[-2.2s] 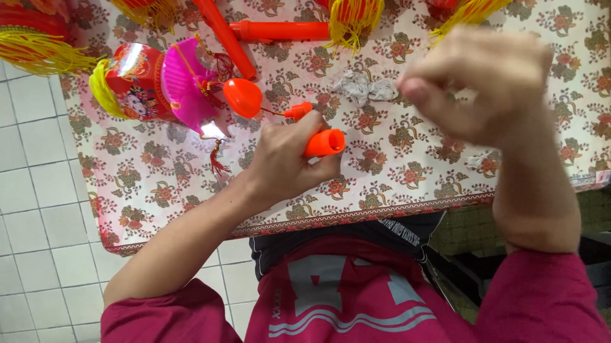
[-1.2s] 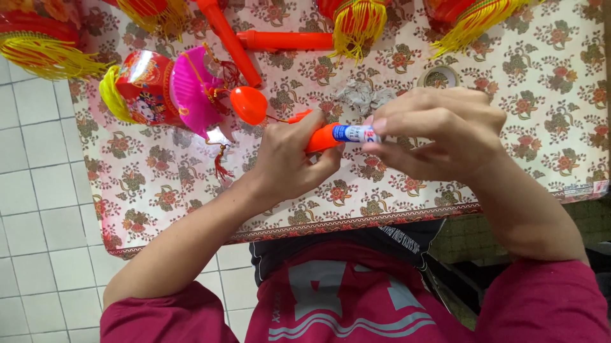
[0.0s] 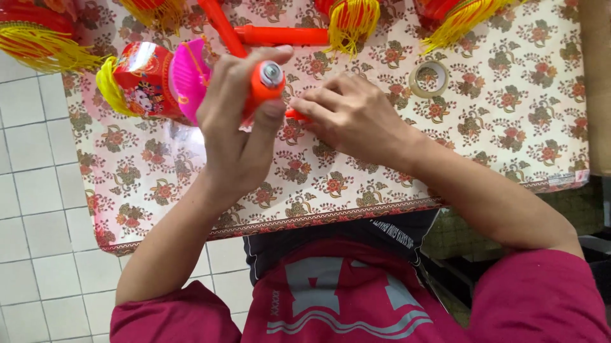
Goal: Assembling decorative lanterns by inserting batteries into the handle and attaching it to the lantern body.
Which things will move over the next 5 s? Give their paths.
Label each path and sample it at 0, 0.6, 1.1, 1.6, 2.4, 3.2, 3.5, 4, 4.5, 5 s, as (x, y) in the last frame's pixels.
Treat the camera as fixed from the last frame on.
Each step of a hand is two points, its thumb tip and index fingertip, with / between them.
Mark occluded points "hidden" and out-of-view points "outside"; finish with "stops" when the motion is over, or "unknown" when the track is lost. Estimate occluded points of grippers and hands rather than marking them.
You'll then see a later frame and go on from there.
orange tube lantern handle: (258, 91) (272, 96) (286, 102) (295, 117) (293, 134) (294, 123) (301, 126) (306, 124) (302, 125) (312, 130)
red lantern with pink roof: (160, 82) (229, 79) (245, 77) (278, 75) stops
orange handle cap on a wire: (296, 113) (407, 34) (392, 73) (347, 113) (329, 127) (342, 115) (339, 118) (343, 117) (354, 119) (345, 128)
blue and white AA battery: (271, 73) (306, 71) (327, 85) (333, 113) hidden (330, 117) hidden hidden hidden hidden
left hand: (278, 96)/(283, 62) (301, 98)/(292, 62) (313, 108)/(302, 74) (317, 124)/(314, 95) (322, 142)/(313, 119) (318, 130)/(311, 118) (322, 133)/(315, 121) (330, 133)/(316, 115) (327, 110)/(329, 107) (351, 153)/(291, 123)
right hand: (304, 128)/(293, 99) (401, 41)/(409, 19) (373, 87)/(379, 47) (334, 124)/(347, 110) (328, 141)/(326, 118) (337, 115)/(334, 115) (340, 110)/(330, 118) (333, 125)/(333, 114) (337, 132)/(342, 114) (332, 140)/(340, 123)

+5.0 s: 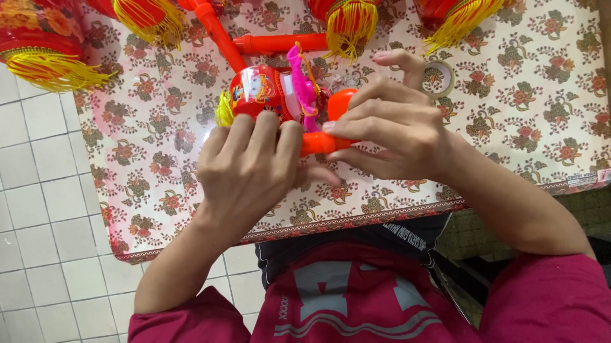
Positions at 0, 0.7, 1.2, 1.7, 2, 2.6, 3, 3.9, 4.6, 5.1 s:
orange tube lantern handle: (304, 144) (293, 131) (297, 129) (296, 132) (301, 120) (304, 121) (301, 120) (307, 127) (312, 130) (293, 102)
red lantern with pink roof: (269, 95) (269, 95) (269, 95) (276, 101) (284, 103) (280, 105) (285, 105) (293, 108) (288, 109) (307, 123)
orange handle cap on a wire: (336, 142) (349, 122) (355, 119) (355, 119) (361, 109) (358, 113) (358, 111) (366, 112) (360, 116) (325, 74)
left hand: (344, 166)/(283, 137) (320, 133)/(300, 105) (311, 130)/(307, 115) (317, 154)/(281, 128) (296, 119)/(286, 114) (306, 124)/(295, 121) (304, 127)/(290, 115) (290, 116)/(281, 131) (317, 134)/(307, 118) (295, 119)/(294, 82)
right hand: (325, 154)/(332, 136) (337, 136)/(341, 114) (342, 134)/(345, 111) (343, 135)/(347, 112) (346, 123)/(352, 99) (348, 126)/(351, 102) (348, 118)/(348, 103) (355, 128)/(356, 97) (357, 135)/(352, 104) (381, 119)/(362, 47)

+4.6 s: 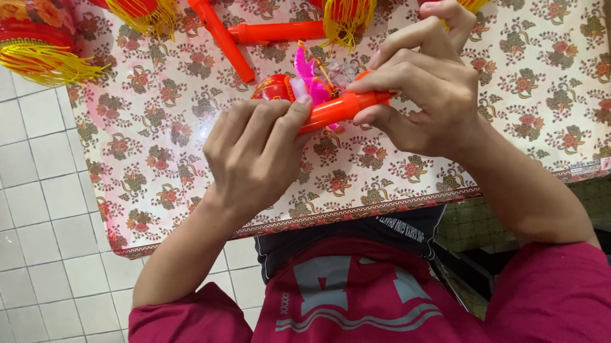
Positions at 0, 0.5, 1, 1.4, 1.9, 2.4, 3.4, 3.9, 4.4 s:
orange tube lantern handle: (311, 116) (292, 88) (292, 104) (308, 120) (305, 126) (298, 129) (297, 118) (296, 129) (302, 119)
red lantern with pink roof: (286, 93) (306, 109) (305, 110) (287, 91) stops
orange handle cap on a wire: (361, 101) (324, 58) (332, 78) (355, 102) (360, 106) (349, 116) (345, 110) (343, 116) (343, 111)
left hand: (316, 120)/(306, 103) (293, 105)/(293, 67) (305, 112)/(297, 85) (330, 131)/(311, 102) (326, 137)/(315, 110) (325, 152)/(300, 94) (317, 129)/(289, 106) (332, 160)/(295, 107) (312, 134)/(306, 93)
right hand: (358, 120)/(352, 89) (383, 102)/(362, 28) (372, 106)/(345, 50) (348, 127)/(341, 90) (350, 127)/(346, 96) (342, 131)/(336, 98) (353, 124)/(343, 95) (341, 125)/(334, 104) (339, 112)/(333, 100)

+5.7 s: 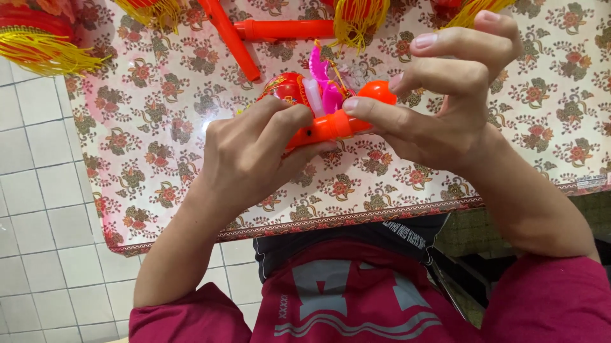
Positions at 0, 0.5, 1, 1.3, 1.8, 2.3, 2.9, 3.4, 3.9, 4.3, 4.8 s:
orange tube lantern handle: (304, 133) (300, 117) (310, 124) (326, 152) (319, 139) (316, 141) (315, 94) (338, 71) (336, 69) (315, 79) (301, 91)
orange handle cap on a wire: (351, 122) (369, 99) (376, 106) (399, 121) (429, 141) stops
blue and white AA battery: hidden (328, 113) (317, 122) (362, 142) (454, 64) (454, 85) hidden hidden hidden hidden (455, 83)
blue and white AA battery: hidden hidden hidden hidden hidden hidden hidden (500, 104) (501, 74) (475, 85) (467, 84)
left hand: (336, 147)/(304, 119) (309, 134)/(300, 97) (305, 142)/(309, 116) (348, 166)/(340, 135) (308, 153)/(314, 127) (307, 156)/(310, 125) (358, 59)/(370, 96) (410, 67)/(369, 56) (335, 74)/(332, 64) (312, 83)/(312, 72) (300, 93)/(307, 82)
right hand: (342, 119)/(347, 116) (370, 117)/(368, 77) (346, 129)/(346, 55) (360, 155)/(351, 135) (463, 51)/(471, 56) (446, 94)/(464, 85) (371, 119)/(368, 83) (402, 93)/(402, 53) (456, 71)/(473, 66) (446, 87)/(460, 77) (409, 173)/(412, 119)

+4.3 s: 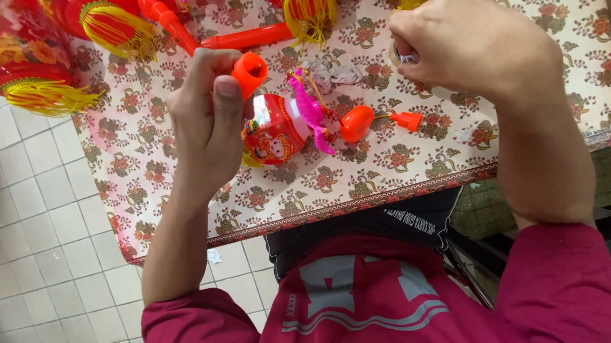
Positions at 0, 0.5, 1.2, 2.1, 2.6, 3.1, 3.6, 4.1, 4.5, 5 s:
orange tube lantern handle: (243, 80) (231, 93) (238, 96) (241, 100) (238, 107) (253, 101) (255, 102) (257, 117) (246, 108) (253, 95)
red lantern with pink roof: (279, 126) (279, 126) (268, 150) (258, 151) (246, 155) (261, 152) (261, 150) (254, 153) (245, 157) (255, 146)
orange handle cap on a wire: (408, 120) (408, 120) (397, 156) (380, 169) (338, 54) (319, 79) (315, 80) (312, 99) (328, 88) (330, 70)
blue and white AA battery: (408, 58) (373, 61) stops
left hand: (227, 83)/(249, 74) (217, 94)/(244, 84) (235, 93)/(249, 85) (244, 94)/(250, 85) (258, 104)/(257, 86) (274, 99)/(265, 76) (277, 104)/(264, 80) (274, 113)/(268, 96) (283, 118)/(241, 84) (255, 106)/(238, 81)
right hand: (409, 65)/(421, 53) (384, 156)/(383, 102) (379, 158)/(371, 149) (377, 151)/(382, 159) (338, 78)/(324, 77) (327, 71)/(333, 61) (314, 106)/(313, 66) (305, 97)/(303, 89) (323, 97)/(320, 79) (326, 83)/(325, 54)

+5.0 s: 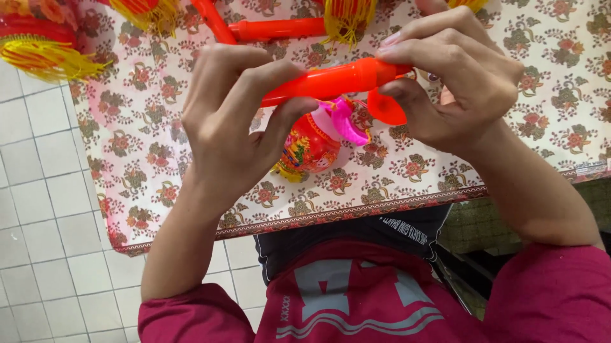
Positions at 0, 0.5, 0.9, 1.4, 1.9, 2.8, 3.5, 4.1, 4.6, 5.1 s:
orange tube lantern handle: (310, 86) (302, 71) (300, 70) (306, 74) (318, 86) (212, 20) (252, 46) (253, 52) (229, 29) (257, 27)
red lantern with pink roof: (317, 138) (316, 132) (319, 130) (320, 128) (326, 131) (292, 81) (326, 76) (328, 78) (315, 61) (329, 81)
orange handle cap on a wire: (380, 71) (387, 63) (392, 61) (394, 59) (379, 69) outside outside outside outside outside
crumpled white wipe: (359, 77) (359, 77) (359, 77) (359, 77) (359, 77) (359, 77) (377, 58) (358, 74) (358, 91) (357, 86)
left hand: (313, 97)/(295, 69) (257, 65)/(272, 61) (286, 87)/(264, 49) (298, 77)/(282, 63) (318, 93)/(310, 72) (272, 86)/outside (308, 78)/(281, 24) (314, 83)/(293, 25) (253, 56)/(274, 24) (325, 107)/(288, 14)
right hand: (387, 83)/(386, 54) (394, 80)/(397, 47) (398, 81)/(403, 45) (401, 68)/(402, 42) (380, 81)/(381, 50) (415, 14)/(394, 7) (390, 60)/(391, 58) (365, 79)/(363, 63) (369, 91)/(365, 88) (360, 93)/(359, 74)

